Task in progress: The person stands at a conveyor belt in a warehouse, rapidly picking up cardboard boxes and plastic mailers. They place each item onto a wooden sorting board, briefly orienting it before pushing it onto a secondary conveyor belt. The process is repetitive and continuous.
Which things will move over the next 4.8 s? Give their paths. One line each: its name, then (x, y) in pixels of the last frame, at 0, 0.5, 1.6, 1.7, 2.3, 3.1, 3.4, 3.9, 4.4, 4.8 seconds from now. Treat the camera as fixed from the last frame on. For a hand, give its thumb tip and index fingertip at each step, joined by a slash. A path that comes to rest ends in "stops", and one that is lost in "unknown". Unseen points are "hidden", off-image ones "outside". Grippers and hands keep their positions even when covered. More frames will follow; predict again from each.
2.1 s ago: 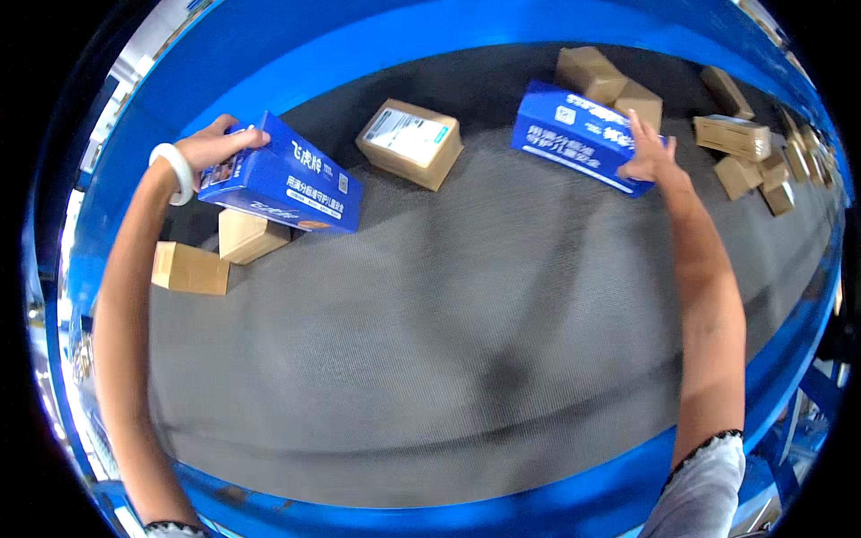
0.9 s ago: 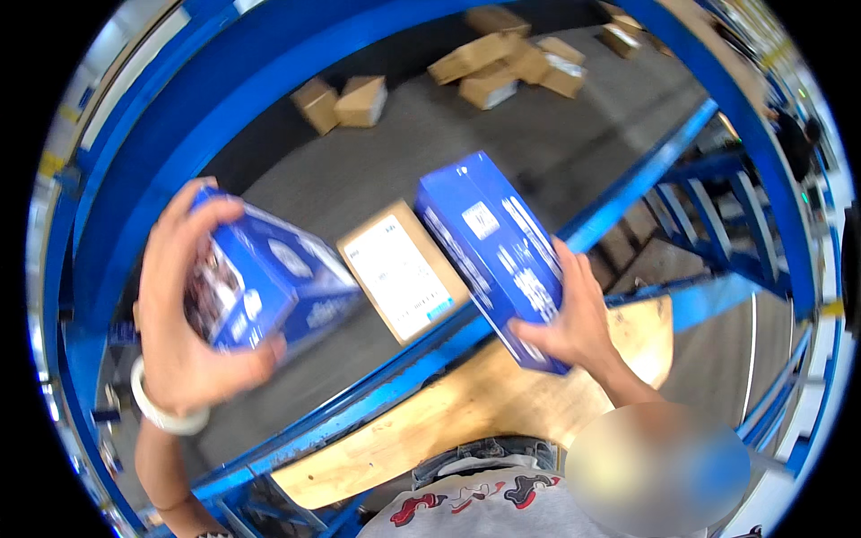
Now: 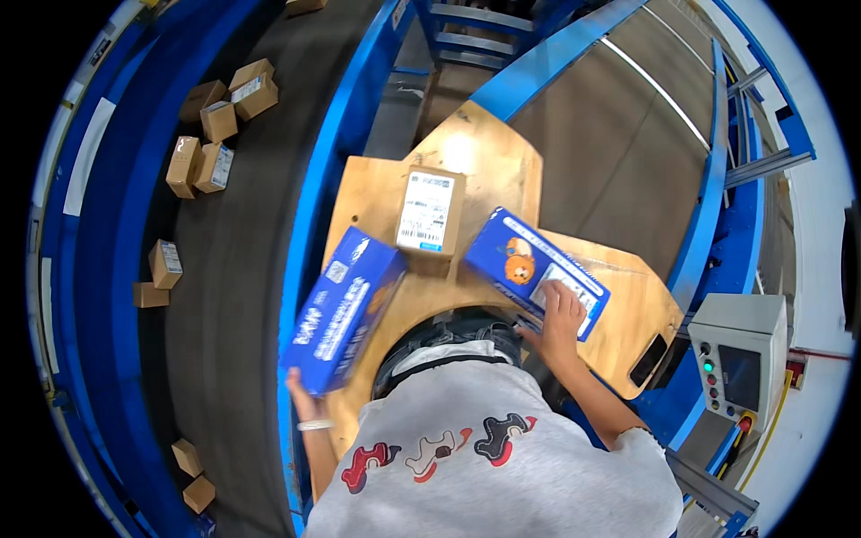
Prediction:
blue printed carton: (344, 309) (350, 324) (406, 359) (404, 361) (551, 353) hidden hidden (565, 26) (565, 26) hidden
blue printed carton: (535, 272) (763, 170) (763, 170) (763, 170) (763, 170) hidden hidden hidden hidden hidden
labelled cardboard box: (430, 215) (430, 215) (566, 480) (560, 487) (560, 487) hidden hidden hidden hidden hidden
small labelled cardboard box: (256, 95) (256, 95) (256, 95) (256, 95) (256, 95) (209, 342) (212, 322) (256, 249) (500, 178) (491, 170)
small cardboard box: (253, 73) (253, 73) (253, 73) (253, 73) (253, 73) (253, 73) (202, 274) (345, 166) (567, 241) (573, 235)
labelled cardboard box: hidden hidden (293, 97) (293, 97) (293, 97) (293, 97) (293, 97) (293, 97) (293, 97) (275, 102)
left hand: (302, 358)/(304, 345) (352, 388)/(314, 348) (362, 386)/(332, 347) (361, 388)/(329, 347) (463, 413)/(468, 381) (214, 356)/(199, 372) (223, 310)/(196, 327) (278, 261)/(246, 257) (480, 205)/(498, 167) (305, 91)/(272, 100)
right hand: (530, 329)/(547, 279) (525, 233)/(505, 189) (599, 307)/(594, 309) (598, 298)/(591, 301) (509, 401)/(513, 385) (214, 321)/(209, 294) (210, 298)/(192, 271) (356, 129)/(343, 142) (595, 257)/(566, 253) (606, 263)/(589, 267)

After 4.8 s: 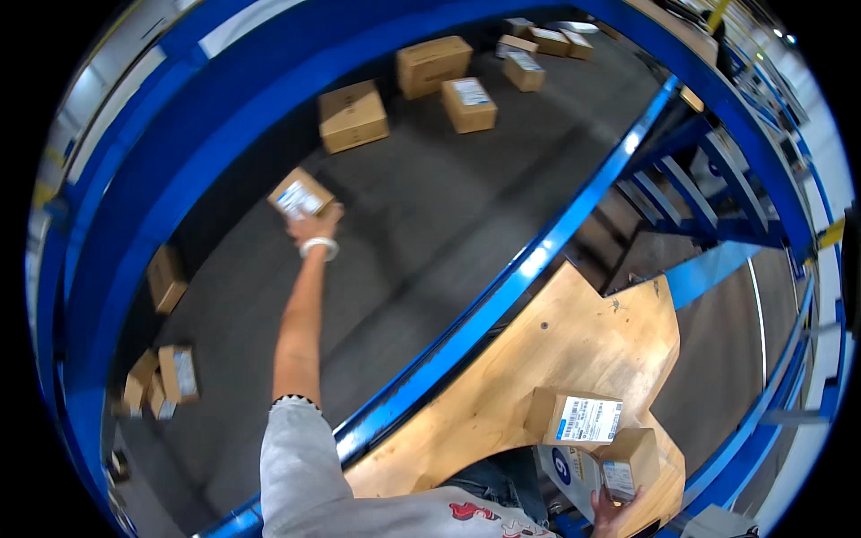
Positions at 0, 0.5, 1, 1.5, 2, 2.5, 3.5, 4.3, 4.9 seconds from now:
small labelled cardboard box: (574, 418) (574, 418) (570, 401) (659, 476) (699, 428) hidden hidden hidden hidden
small cardboard box: (628, 461) (642, 485) (747, 403) (747, 403) (747, 403) (747, 403) hidden hidden hidden
labelled cardboard box: (301, 198) (290, 240) (378, 284) (551, 379) (567, 379) (648, 439) (701, 341) (711, 337) (684, 298)
left hand: (339, 207)/(295, 205) (307, 217)/(294, 219) (367, 344)/(359, 283) (519, 415)/(571, 375) (562, 420)/(579, 352) (638, 457)/(673, 408) (681, 375)/(713, 344) (699, 352)/(714, 321) (671, 315)/(692, 285)
right hand: (649, 490)/(630, 481) (648, 485)/(637, 485) (562, 418)/(606, 364) (644, 488)/(671, 502) (709, 434)/(689, 443) (656, 467)/(646, 482) (716, 501)/(716, 502) outside unknown

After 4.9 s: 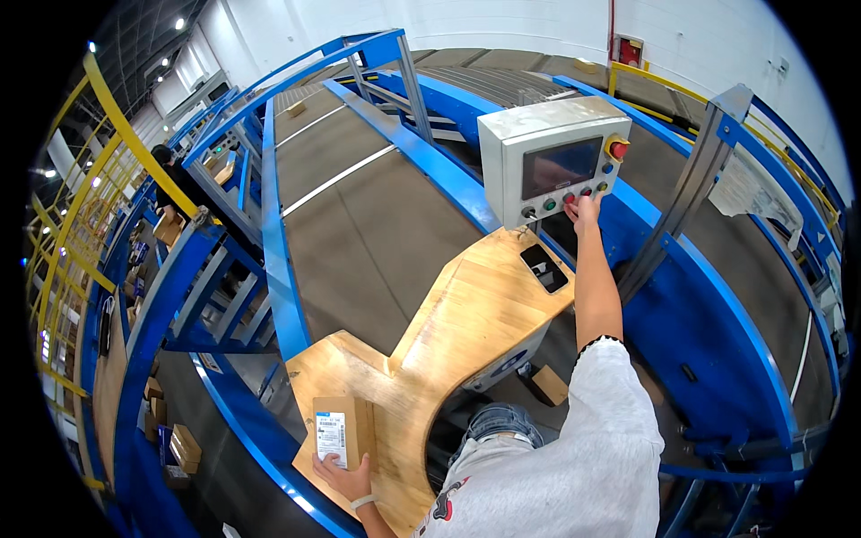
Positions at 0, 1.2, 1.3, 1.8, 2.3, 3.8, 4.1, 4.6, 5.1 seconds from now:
small labelled cardboard box: (296, 108) (296, 108) (296, 108) (296, 108) (296, 108) (451, 315) (525, 236) stops
labelled cardboard box: (343, 432) (351, 418) (351, 416) (355, 418) (350, 420) (295, 266) stops
long cardboard box: (196, 511) (196, 511) (196, 511) (196, 511) (196, 511) (196, 511) (196, 511) outside (208, 521)
long cardboard box: (203, 506) (203, 506) (203, 506) (203, 506) (203, 506) (203, 506) (203, 506) (203, 506) (221, 511)
left hand: (366, 459)/(338, 458) (365, 462)/(338, 458) (364, 458)/(337, 455) (368, 461)/(341, 456) (361, 458)/(334, 454) (411, 365)/(380, 342) outside outside (286, 529)/outside
right hand: (579, 198)/(600, 190) (613, 220)/(609, 222) (614, 220)/(609, 222) (640, 243)/(640, 238) (638, 231)/(639, 229) (408, 289)/(409, 272) (328, 338)/(324, 324) (258, 497)/(269, 496) (276, 516)/(277, 500)

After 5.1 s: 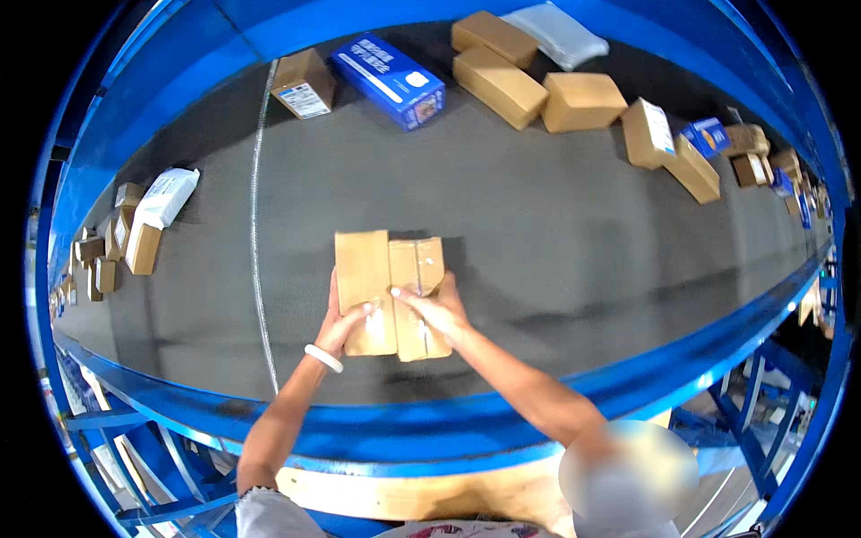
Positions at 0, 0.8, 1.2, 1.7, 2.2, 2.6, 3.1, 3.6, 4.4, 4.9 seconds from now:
labelled cardboard box: (695, 473) (695, 473) (695, 473) (695, 473) (688, 472) (699, 496) hidden hidden hidden hidden
long cardboard box: (365, 292) (743, 521) (670, 509) (641, 478) (635, 448) (679, 446) hidden hidden (688, 484) (688, 484)
long cardboard box: (420, 299) (705, 520) (692, 512) (692, 518) (702, 519) (712, 515) hidden hidden hidden (715, 512)
long cardboard box: (693, 169) (693, 169) (693, 169) (693, 169) (693, 169) (693, 169) (599, 168) (516, 334) (713, 423) (701, 477)
blue printed carton: (705, 137) (705, 137) (705, 137) (705, 137) (705, 137) (705, 137) (705, 137) (611, 201) (717, 495) (698, 528)
left hand: (372, 301)/(350, 268) (673, 531)/(678, 472) (613, 500)/(646, 480) (616, 496)/(636, 471) (635, 507)/(663, 471) (682, 481)/(706, 456) (636, 234)/(667, 219) (562, 338)/(600, 312) (687, 475)/(709, 432) (687, 498)/(698, 474)
right hand: (402, 293)/(437, 270) (663, 498)/(651, 465) (658, 481)/(648, 461) (643, 507)/(661, 483) (695, 492)/(705, 483) (701, 507)/(709, 505) (715, 272)/(736, 234) (628, 257)/(650, 192) (732, 513)/(745, 508) (722, 524)/(738, 525)

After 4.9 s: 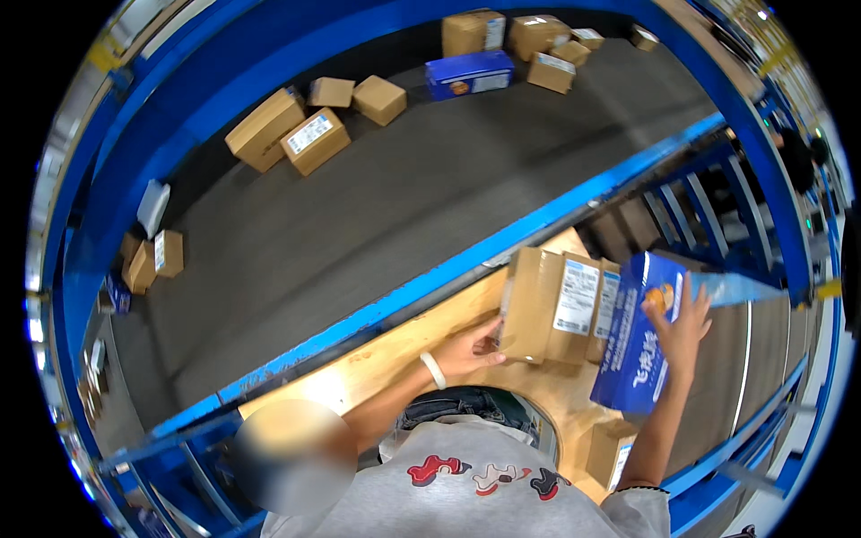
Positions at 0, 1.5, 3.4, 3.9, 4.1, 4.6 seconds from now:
long cardboard box: (530, 305) (697, 260) stops
blue printed carton: (642, 332) (731, 336) stops
blue printed carton: (470, 74) (527, 131) (744, 287) stops
small labelled cardboard box: (379, 100) (423, 175) hidden hidden hidden hidden
small labelled cardboard box: (552, 71) (552, 71) (554, 131) (603, 196) (678, 219) (688, 285)
long cardboard box: (570, 54) (570, 54) (587, 119) (705, 195) (724, 257) (727, 283)
left hand: (503, 351)/(501, 314) (399, 196)/(385, 179) (529, 143)/(536, 120) (579, 210)/(555, 188) (657, 248)/(639, 212) (686, 299)/(684, 270)
right hand: (644, 305)/(684, 274) (523, 128)/(537, 118) (572, 136)/(564, 110) (702, 194)/(705, 180) (727, 251)/(735, 242) (722, 283)/(732, 268)

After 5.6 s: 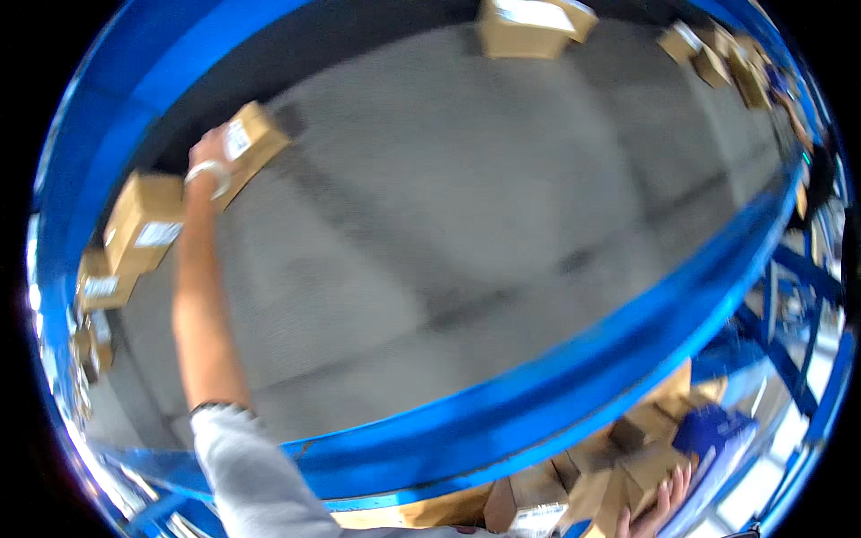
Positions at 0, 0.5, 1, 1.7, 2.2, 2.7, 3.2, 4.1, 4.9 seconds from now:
long cardboard box: (646, 484) (624, 466) (644, 465) hidden hidden (692, 430) hidden hidden hidden
long labelled cardboard box: (245, 151) (342, 390) (604, 483) (661, 419) (661, 419) (661, 419) (661, 419) (661, 419) hidden
small labelled cardboard box: (525, 27) (525, 27) (525, 27) (525, 27) (380, 78) (401, 264) (581, 515) (564, 455) hidden
long labelled cardboard box: (576, 16) (576, 16) (576, 16) (576, 16) (416, 59) (444, 204) (723, 436) (705, 442) hidden
small labelled cardboard box: (679, 42) (679, 42) (679, 42) (679, 42) (679, 42) (679, 42) (679, 42) (679, 42) (474, 46)
small cardboard box: (710, 66) (710, 66) (710, 66) (710, 66) (710, 66) (710, 66) (710, 66) (710, 66) (546, 84)
left hand: (242, 156)/(228, 122) (334, 426)/(333, 375) (608, 531)/(618, 511) (325, 190)/(304, 134) (353, 108)/(351, 67) (368, 260)/(353, 233) (485, 427)/(458, 375) (506, 427)/(521, 364) (459, 65)/(451, 24)
right hand: (626, 508)/(667, 476) (639, 506)/(664, 475) (625, 516)/(669, 486) (501, 150)/(525, 79) (423, 87)/(441, 44) (444, 215)/(471, 191) (691, 493)/(737, 466) (734, 433)/(785, 401) (515, 88)/(557, 66)

